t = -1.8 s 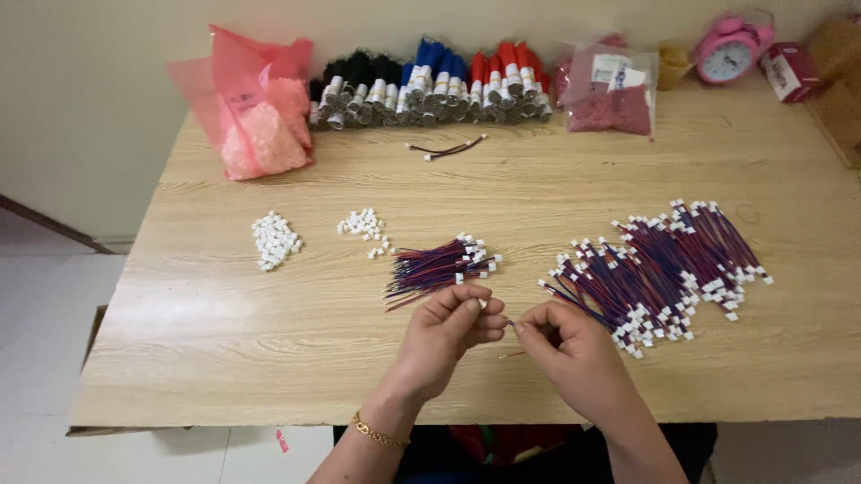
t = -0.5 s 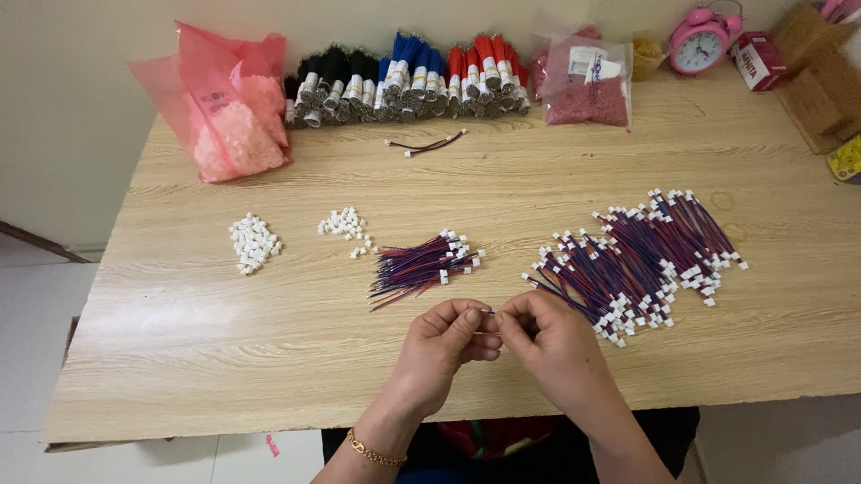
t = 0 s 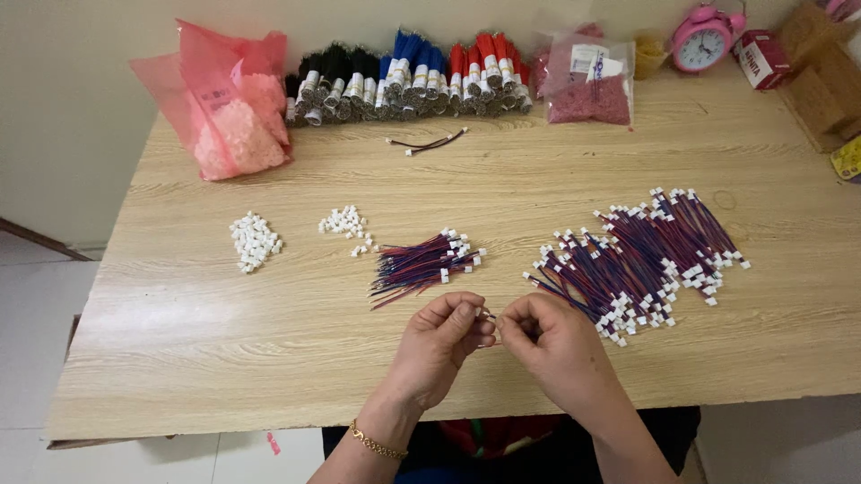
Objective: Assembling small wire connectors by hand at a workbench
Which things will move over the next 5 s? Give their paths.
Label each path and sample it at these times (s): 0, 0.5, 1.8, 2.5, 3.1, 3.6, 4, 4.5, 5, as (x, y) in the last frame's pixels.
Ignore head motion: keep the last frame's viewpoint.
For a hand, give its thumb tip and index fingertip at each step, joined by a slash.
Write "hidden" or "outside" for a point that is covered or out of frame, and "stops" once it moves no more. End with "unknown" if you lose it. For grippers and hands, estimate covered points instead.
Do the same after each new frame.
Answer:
left hand: (470, 308)/(479, 304) (472, 313)/(483, 305) (471, 313)/(484, 306) (479, 318)/(486, 312) (481, 320)/(488, 319) (480, 316)/(484, 309) stops
right hand: (506, 325)/(506, 330) (502, 323)/(503, 332) (503, 330)/(507, 337) (500, 321)/(505, 329) (495, 324)/(497, 332) (498, 319)/(495, 330) (489, 324)/(480, 321) (499, 323)/(498, 324) (500, 320)/(504, 322)

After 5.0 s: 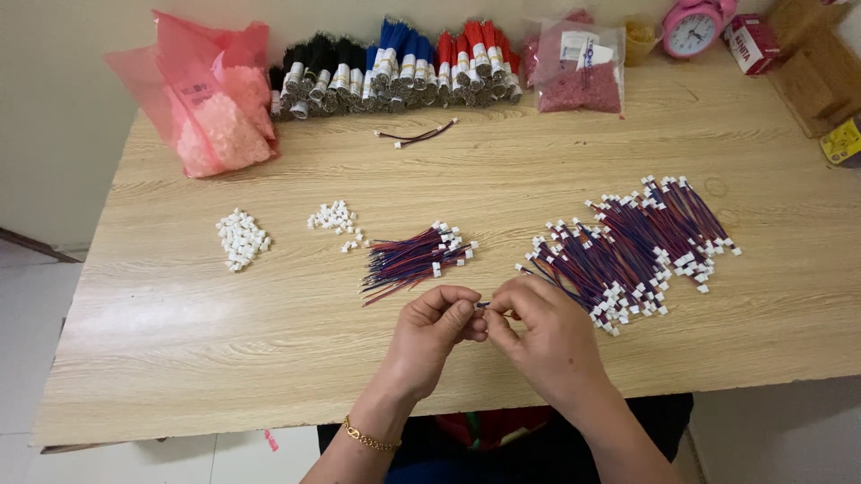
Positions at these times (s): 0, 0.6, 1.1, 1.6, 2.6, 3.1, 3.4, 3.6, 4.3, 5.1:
red and blue wire pair with white plug: (491, 307) (548, 285) hidden hidden hidden hidden hidden hidden hidden hidden
small white connector housing: (475, 305) (518, 269) hidden hidden hidden hidden hidden hidden hidden hidden
red and blue wire pair with white plug: hidden hidden hidden (453, 261) (446, 297) (477, 304) (483, 314) (508, 293) (492, 301) (479, 302)
left hand: (470, 307)/(475, 300) (422, 262)/(423, 256) (431, 281)/(428, 268) (435, 285)/(430, 274) (475, 304)/(468, 269) (487, 317)/(488, 281) (484, 314)/(491, 319) (455, 299)/(459, 309) (447, 290)/(456, 296) (459, 301)/(456, 302)
right hand: (492, 314)/(496, 317) (533, 281)/(532, 277) (491, 267)/(492, 255) (484, 256)/(484, 250) (479, 293)/(470, 279) (506, 309)/(506, 280) (515, 314)/(513, 286) (560, 296)/(564, 263) (487, 302)/(489, 309) (482, 310)/(478, 299)

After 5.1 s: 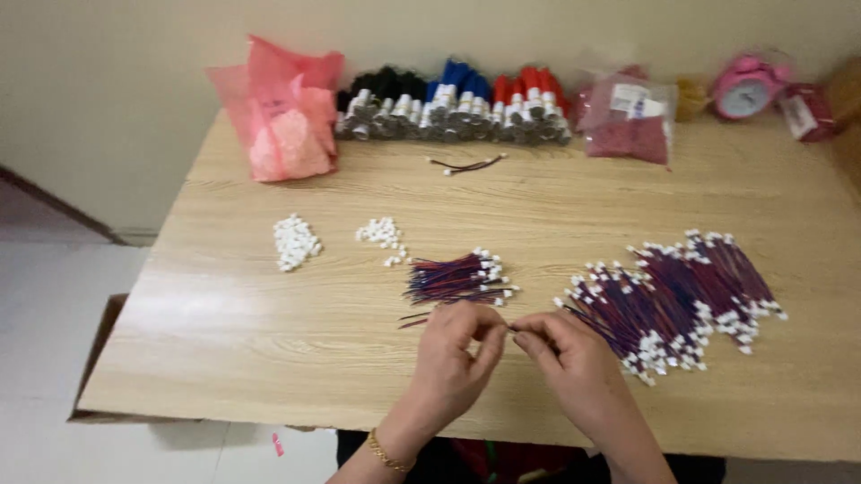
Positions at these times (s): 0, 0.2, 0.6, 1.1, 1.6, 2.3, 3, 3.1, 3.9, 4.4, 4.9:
red and blue wire pair with white plug: (519, 331) (523, 328) (516, 327) (515, 332) (537, 341) (529, 340) (520, 340) (520, 338) (524, 322) stops
small white connector housing: hidden hidden (381, 258) (434, 287) (509, 327) (510, 330) (503, 336) (502, 333) (503, 321) stops
left hand: (501, 327)/(499, 327) (480, 317)/(479, 317) (396, 263)/(379, 260) (442, 292)/(448, 283) (503, 329)/(513, 319) (503, 330)/(515, 322) (500, 333)/(511, 328) (496, 332)/(508, 327) (498, 321)/(504, 313) stops
right hand: (520, 339)/(516, 329) (519, 330)/(517, 334) (508, 325)/(506, 332) (513, 329)/(511, 337) (541, 340)/(539, 348) (531, 338)/(532, 350) (518, 336)/(519, 348) (516, 336)/(516, 344) (523, 335)/(527, 336) (525, 332)/(529, 334) (517, 330)/(522, 332)

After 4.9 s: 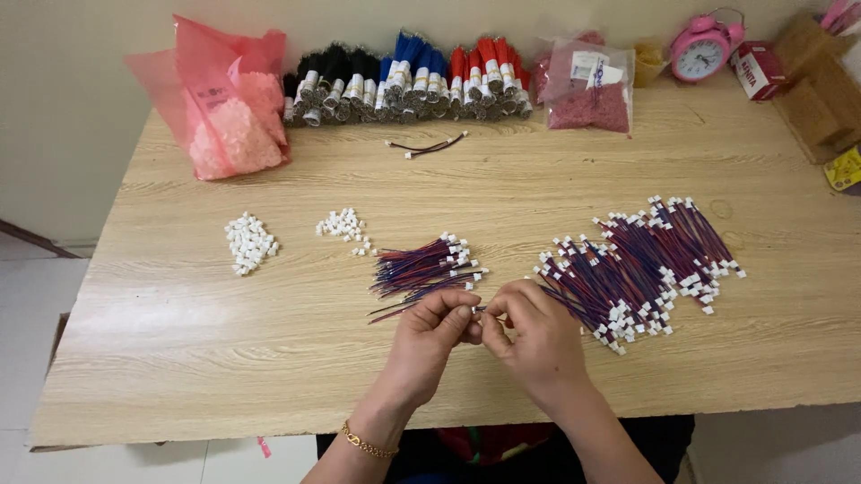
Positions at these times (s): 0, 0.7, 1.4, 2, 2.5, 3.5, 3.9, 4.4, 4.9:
red and blue wire pair with white plug: (490, 311) (538, 305) hidden hidden hidden hidden hidden hidden hidden
small white connector housing: (475, 309) (509, 290) hidden hidden hidden hidden hidden hidden hidden
red and blue wire pair with white plug: hidden hidden (455, 285) (482, 311) (509, 302) (495, 312) (494, 311) (483, 308) (477, 308)
left hand: (469, 311)/(475, 302) (445, 298)/(442, 285) (432, 302)/(431, 292) (500, 314)/(505, 295) (462, 306)/(449, 329) (474, 309)/(476, 313) (469, 312)/(471, 312) (360, 263)/(355, 248) (349, 247)/(351, 246)
right hand: (488, 316)/(493, 317) (519, 301)/(522, 297) (482, 288)/(482, 279) (510, 308)/(504, 286) (548, 317)/(553, 285) (497, 315)/(499, 329) (497, 315)/(496, 295) (486, 307)/(485, 317) (476, 308)/(476, 320)

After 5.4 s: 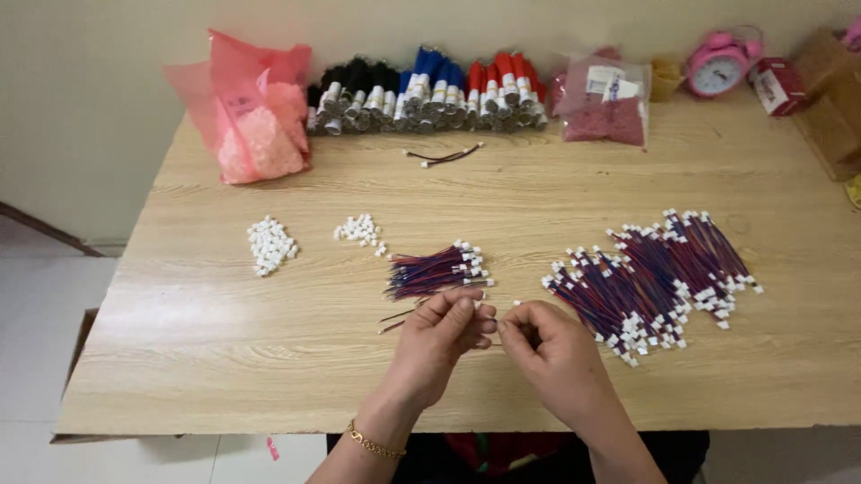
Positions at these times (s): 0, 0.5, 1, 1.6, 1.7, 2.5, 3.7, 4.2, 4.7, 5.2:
red and blue wire pair with white plug: (507, 328) (510, 330) (506, 331) (513, 324) (506, 321) (510, 319) (518, 315) (548, 308) (557, 308) (557, 308)
small white connector housing: (478, 304) (489, 316) (493, 322) (483, 311) (483, 311) (491, 315) (494, 307) (523, 294) stops
red and blue wire pair with white plug: hidden hidden hidden hidden hidden (415, 320) (415, 320) (428, 302) (459, 326) (509, 334)
left hand: (469, 302)/(478, 298) (480, 315)/(489, 309) (484, 322)/(491, 315) (475, 310)/(484, 304) (474, 310)/(483, 303) (482, 312)/(489, 309) (459, 302)/(463, 292) (433, 319)/(428, 309) (459, 326)/(454, 326) (485, 329)/(486, 337)
right hand: (503, 327)/(506, 335) (512, 329)/(513, 339) (507, 334)/(510, 342) (498, 327)/(493, 317) (497, 331)/(494, 323) (513, 326)/(517, 326) (505, 314)/(512, 314) (532, 303)/(532, 298) (485, 324)/(475, 314) (531, 328)/(521, 320)

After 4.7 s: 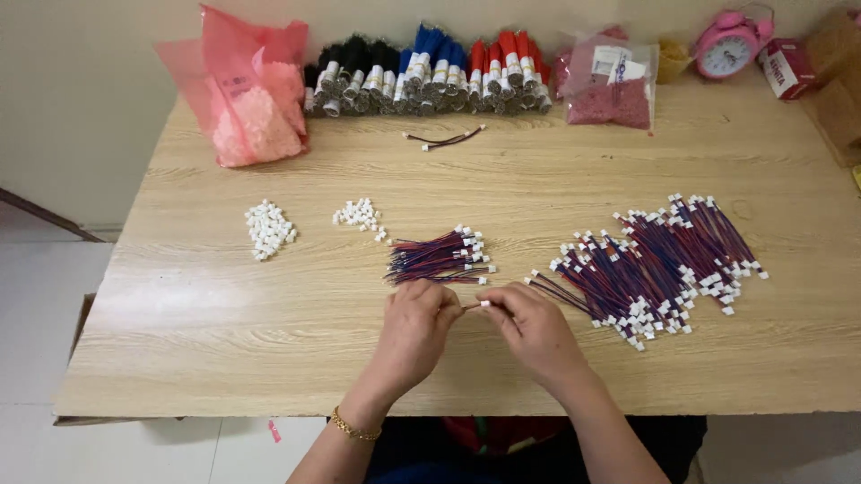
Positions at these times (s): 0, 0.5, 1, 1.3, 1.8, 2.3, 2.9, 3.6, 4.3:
red and blue wire pair with white plug: (464, 308) (519, 315) (518, 299) (495, 313) (501, 306) (505, 311) (506, 305) (473, 281) (502, 296)
small white connector housing: hidden hidden hidden hidden hidden hidden hidden (376, 232) (446, 276)
left hand: (461, 311)/(456, 310) (489, 312)/(490, 320) (462, 306)/(466, 319) (486, 314)/(483, 322) (466, 304)/(469, 304) (481, 306)/(481, 304) (480, 307)/(484, 302) (389, 234)/(384, 234) (446, 281)/(449, 274)
right hand: (488, 308)/(478, 298) (535, 312)/(526, 303) (560, 295)/(576, 259) (492, 320)/(492, 315) (502, 309)/(504, 319) (500, 313)/(503, 326) (501, 309)/(498, 294) (486, 294)/(486, 306) (499, 305)/(501, 317)

